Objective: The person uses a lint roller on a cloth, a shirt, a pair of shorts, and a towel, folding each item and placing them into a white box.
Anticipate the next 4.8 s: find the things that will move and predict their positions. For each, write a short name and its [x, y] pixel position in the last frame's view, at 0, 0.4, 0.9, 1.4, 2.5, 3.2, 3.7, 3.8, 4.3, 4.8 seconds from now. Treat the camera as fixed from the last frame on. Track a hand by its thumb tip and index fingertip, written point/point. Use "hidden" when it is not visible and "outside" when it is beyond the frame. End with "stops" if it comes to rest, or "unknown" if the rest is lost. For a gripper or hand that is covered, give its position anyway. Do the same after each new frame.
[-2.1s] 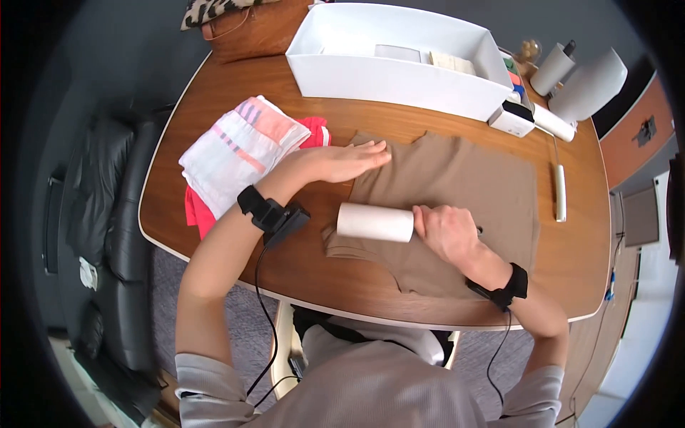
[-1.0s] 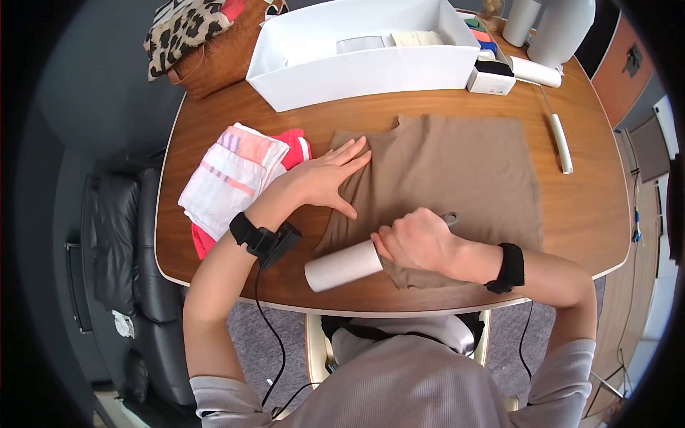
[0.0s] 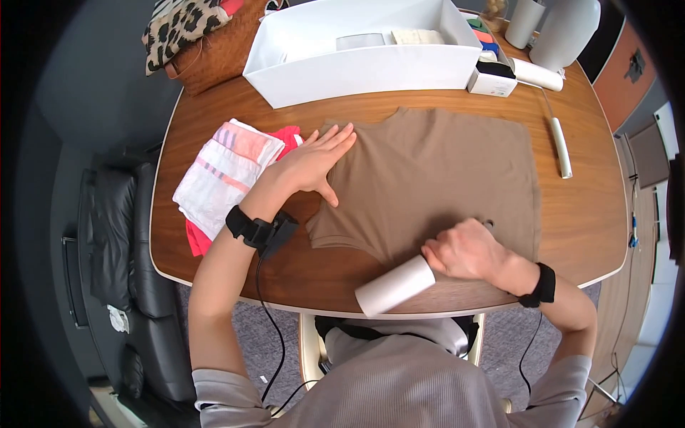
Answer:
white lint roller with gray handle: [405, 281] [442, 170] [452, 238] [517, 247] [543, 107] stops
brown sleeveless shirt: [430, 188] [430, 188] [430, 188] [430, 188] [430, 188] [437, 188] [448, 198] [446, 200] [442, 199] [444, 185]
left hand: [330, 203]/[353, 136] [378, 174]/[399, 133] [415, 179]/[418, 129] [411, 192]/[418, 128] [405, 172]/[405, 119] [397, 119]/[394, 111] [396, 143]/[399, 138] [396, 152]/[400, 147] [382, 141]/[387, 128] [325, 125]/[321, 116]
right hand: [430, 253]/[442, 255] [475, 163]/[480, 165] [477, 212]/[490, 221] [539, 239]/[537, 249] [550, 129]/[560, 135] [526, 124]/[523, 118] [540, 151]/[537, 145] [540, 157]/[537, 152] [530, 152]/[533, 143] [530, 126]/[528, 127]

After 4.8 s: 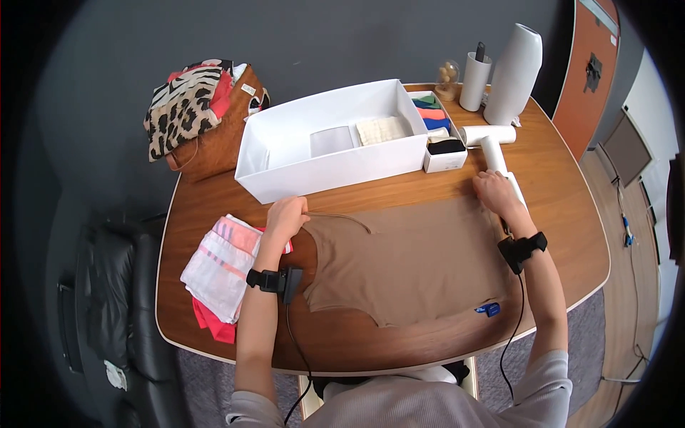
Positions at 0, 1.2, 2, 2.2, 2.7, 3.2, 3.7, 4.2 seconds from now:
left hand: [305, 219]/[301, 212] [339, 205]/[339, 199] [360, 198]/[349, 207] [354, 206]/[337, 210] [353, 210]/[338, 212] [359, 199]/[348, 204] [368, 300]/[364, 284] [377, 309]/[377, 303]
right hand: [483, 190]/[481, 190] [475, 204]/[473, 199] [478, 190]/[477, 188] [483, 185]/[480, 183] [478, 182]/[479, 182] [467, 213]/[470, 194] [500, 267]/[497, 254] [477, 304]/[482, 292]

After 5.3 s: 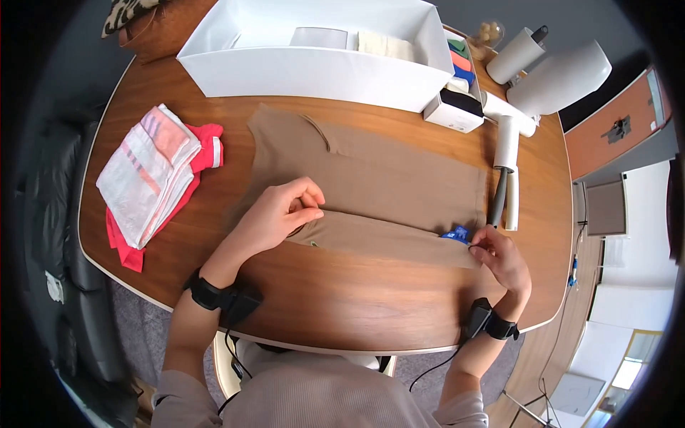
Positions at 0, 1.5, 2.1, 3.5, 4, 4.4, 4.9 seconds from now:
brown sleeveless shirt: [369, 187] [364, 192] [360, 195] [308, 194] [291, 199] [297, 204] [353, 202]
left hand: [317, 212]/[315, 206] [296, 244]/[283, 223] [294, 249]/[282, 234] [226, 225]/[208, 205] [225, 243]/[219, 222] [210, 236]/[208, 219] [365, 292]/[367, 284]
right hand: [473, 250]/[477, 245] [475, 253]/[481, 251] [478, 261]/[488, 255] [264, 247]/[292, 230] [239, 133]/[230, 127] [263, 124]/[250, 116] [388, 131]/[375, 125]

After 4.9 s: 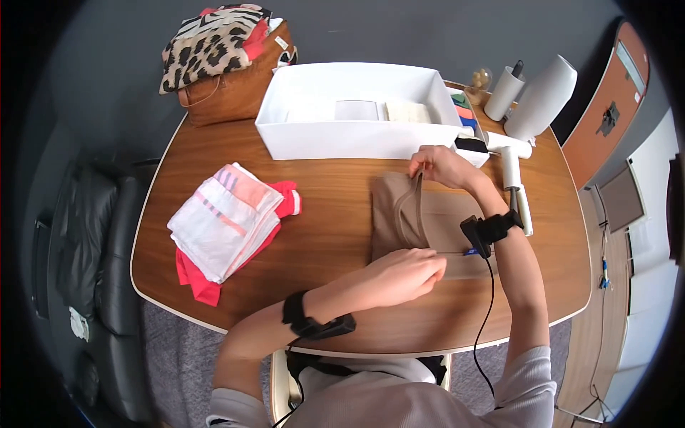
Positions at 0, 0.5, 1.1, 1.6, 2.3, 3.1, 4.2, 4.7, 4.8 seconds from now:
brown sleeveless shirt: [412, 225] [487, 226] [500, 230] [452, 237] [447, 216] [441, 226] [441, 226] [446, 221] [450, 229]
large white box: [358, 112] [358, 112] [358, 112] [358, 112] [358, 112] [358, 112] [357, 113] [353, 128] [357, 133]
left hand: [431, 280]/[432, 275] [506, 270]/[505, 267] [454, 227]/[461, 210] [419, 274]/[402, 238] [424, 244]/[439, 198] [403, 257]/[418, 215] [340, 142]/[341, 118] [337, 156]/[341, 147] [335, 162]/[339, 154]
right hand: [425, 175]/[416, 173] [497, 191]/[488, 189] [488, 241]/[502, 237] [475, 228]/[489, 214] [469, 245]/[476, 193] [457, 262]/[465, 206] [469, 239]/[489, 214] [475, 241]/[483, 238] [482, 244]/[482, 236]

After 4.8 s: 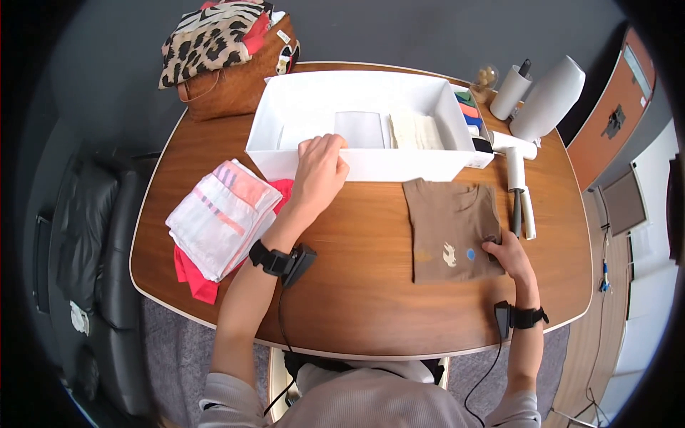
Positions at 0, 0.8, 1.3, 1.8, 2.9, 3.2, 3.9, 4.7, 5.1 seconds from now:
brown sleeveless shirt: [455, 231] [508, 233] [396, 180] [321, 118] [299, 121] [296, 121] [280, 111] [283, 102] [282, 102]
large white box: [361, 128] [359, 150] stops
left hand: [337, 157]/[342, 150] [412, 259]/[398, 262] [406, 205]/[416, 186] [298, 109]/[299, 98] [270, 194]/[282, 189] [271, 192]/[283, 191] [276, 199]/[301, 194] [279, 190]/[302, 186] [279, 185]/[297, 170]
right hand: [486, 246]/[486, 237] [540, 278]/[538, 240] [530, 245]/[527, 198] [372, 113]/[367, 111] [354, 179]/[374, 179] [351, 130]/[340, 124] [332, 141]/[328, 133] [355, 174]/[371, 162] [344, 167]/[354, 169]

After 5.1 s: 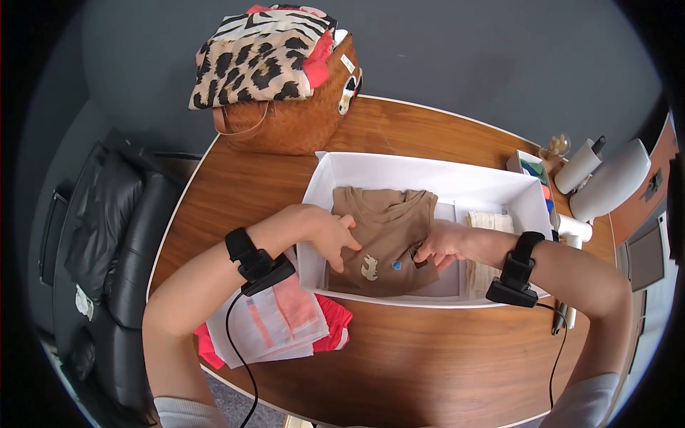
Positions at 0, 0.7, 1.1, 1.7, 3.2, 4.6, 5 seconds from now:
brown sleeveless shirt: [383, 240] [380, 239] [380, 236] [469, 284] stops
large white box: [422, 230] [422, 230] [422, 230] [422, 230] [445, 188] [458, 202] [458, 202]
white towel with pink stripes: [268, 319] [268, 319] [268, 319] [268, 319] [268, 319] [510, 351] [505, 347]
left hand: [336, 273]/[355, 248] [330, 287]/[343, 288] [329, 293]/[337, 292] [336, 290]/[346, 282] [352, 242]/[349, 216] [495, 352]/[510, 306] [491, 380]/[524, 345]
right hand: [413, 258]/[421, 258] [440, 299]/[424, 296] [442, 240]/[423, 224] [455, 269]/[442, 252] [551, 258]/[562, 238] [551, 320]/[531, 312] [536, 323]/[523, 317]

